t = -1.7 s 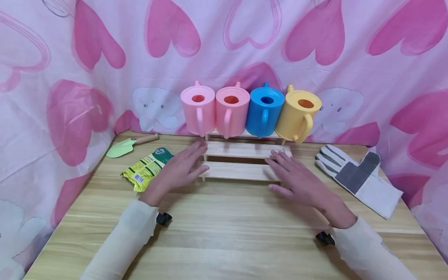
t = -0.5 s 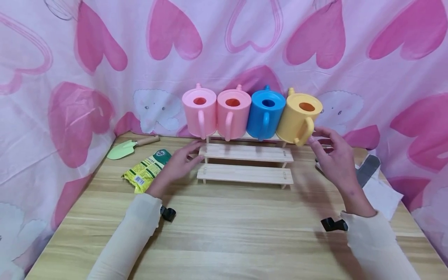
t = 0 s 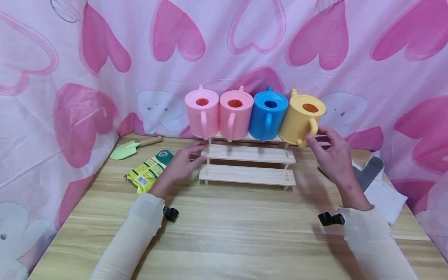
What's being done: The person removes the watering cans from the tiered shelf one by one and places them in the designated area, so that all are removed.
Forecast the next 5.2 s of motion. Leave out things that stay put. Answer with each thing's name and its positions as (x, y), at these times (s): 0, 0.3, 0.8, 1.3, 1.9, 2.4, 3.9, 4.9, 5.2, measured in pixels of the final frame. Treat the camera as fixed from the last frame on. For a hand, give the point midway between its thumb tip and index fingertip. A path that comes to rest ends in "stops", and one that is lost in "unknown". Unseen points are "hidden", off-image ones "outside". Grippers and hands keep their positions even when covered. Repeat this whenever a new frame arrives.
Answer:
yellow watering can: (302, 119) (303, 119) (303, 119) (308, 122) (312, 134) (289, 160) (209, 206) stops
right hand: (311, 132) (310, 133) (310, 133) (318, 135) (323, 151) (300, 187) (213, 246) (210, 243) (210, 243)

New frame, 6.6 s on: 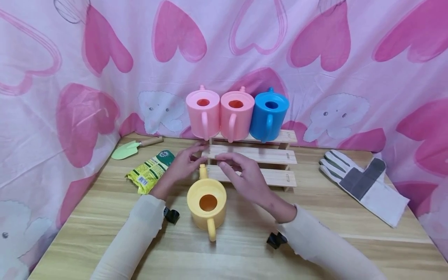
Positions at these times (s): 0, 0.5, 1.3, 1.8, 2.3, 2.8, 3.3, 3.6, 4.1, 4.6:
light pink watering can: (204, 114) (204, 114) (204, 114) (204, 114) (201, 114) (203, 113) (199, 113) (201, 114) (201, 122) (215, 141)
right hand: (218, 162) (209, 151) (205, 130) (202, 127) (199, 129) (200, 128) (200, 128) (201, 132) (205, 147) (220, 171)

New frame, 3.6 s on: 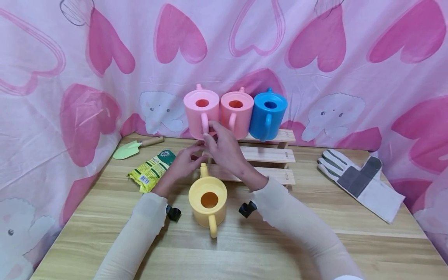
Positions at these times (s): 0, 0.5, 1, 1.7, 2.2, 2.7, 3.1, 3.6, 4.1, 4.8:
light pink watering can: (202, 114) (203, 122) (216, 139) (244, 171) (249, 188) (246, 195) stops
right hand: (203, 131) (207, 145) (221, 168) (251, 204) (252, 224) (249, 229) (247, 231) (247, 233) (246, 235) (260, 199)

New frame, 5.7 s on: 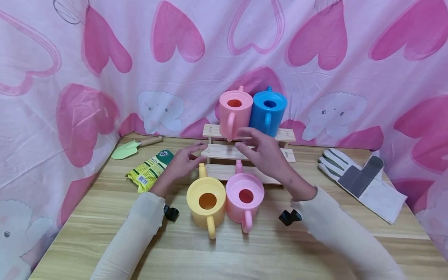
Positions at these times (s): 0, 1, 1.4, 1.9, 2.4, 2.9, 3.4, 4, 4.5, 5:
coral pink watering can: (235, 114) (236, 114) (236, 114) (235, 114) (231, 114) (228, 114) (237, 117) (268, 138) (289, 157) (290, 183)
right hand: (237, 139) (228, 131) (228, 131) (227, 131) (224, 132) (224, 136) (234, 145) (268, 172) (292, 195) (296, 219)

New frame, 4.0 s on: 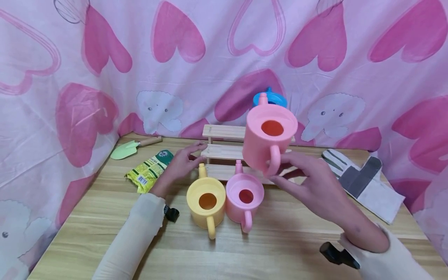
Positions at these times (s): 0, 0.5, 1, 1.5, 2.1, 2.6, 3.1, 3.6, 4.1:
coral pink watering can: (269, 138) (289, 158) (290, 183) (286, 193) (284, 196) (281, 200) stops
right hand: (269, 173) (292, 195) (296, 219) (293, 225) (289, 228) (285, 231) (284, 231) (284, 231) (309, 213)

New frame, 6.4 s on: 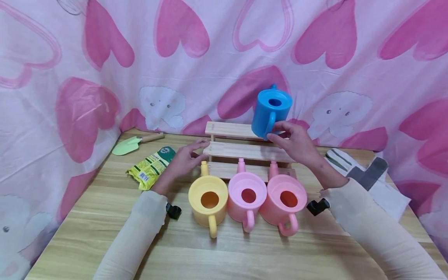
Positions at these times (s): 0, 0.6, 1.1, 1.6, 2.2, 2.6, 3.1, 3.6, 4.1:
blue watering can: (272, 114) (271, 114) (272, 114) (272, 114) (282, 113) (301, 118) (328, 141) (336, 169) (329, 186)
right hand: (270, 132) (270, 130) (269, 130) (270, 129) (282, 130) (305, 138) (334, 166) (344, 198) (337, 216)

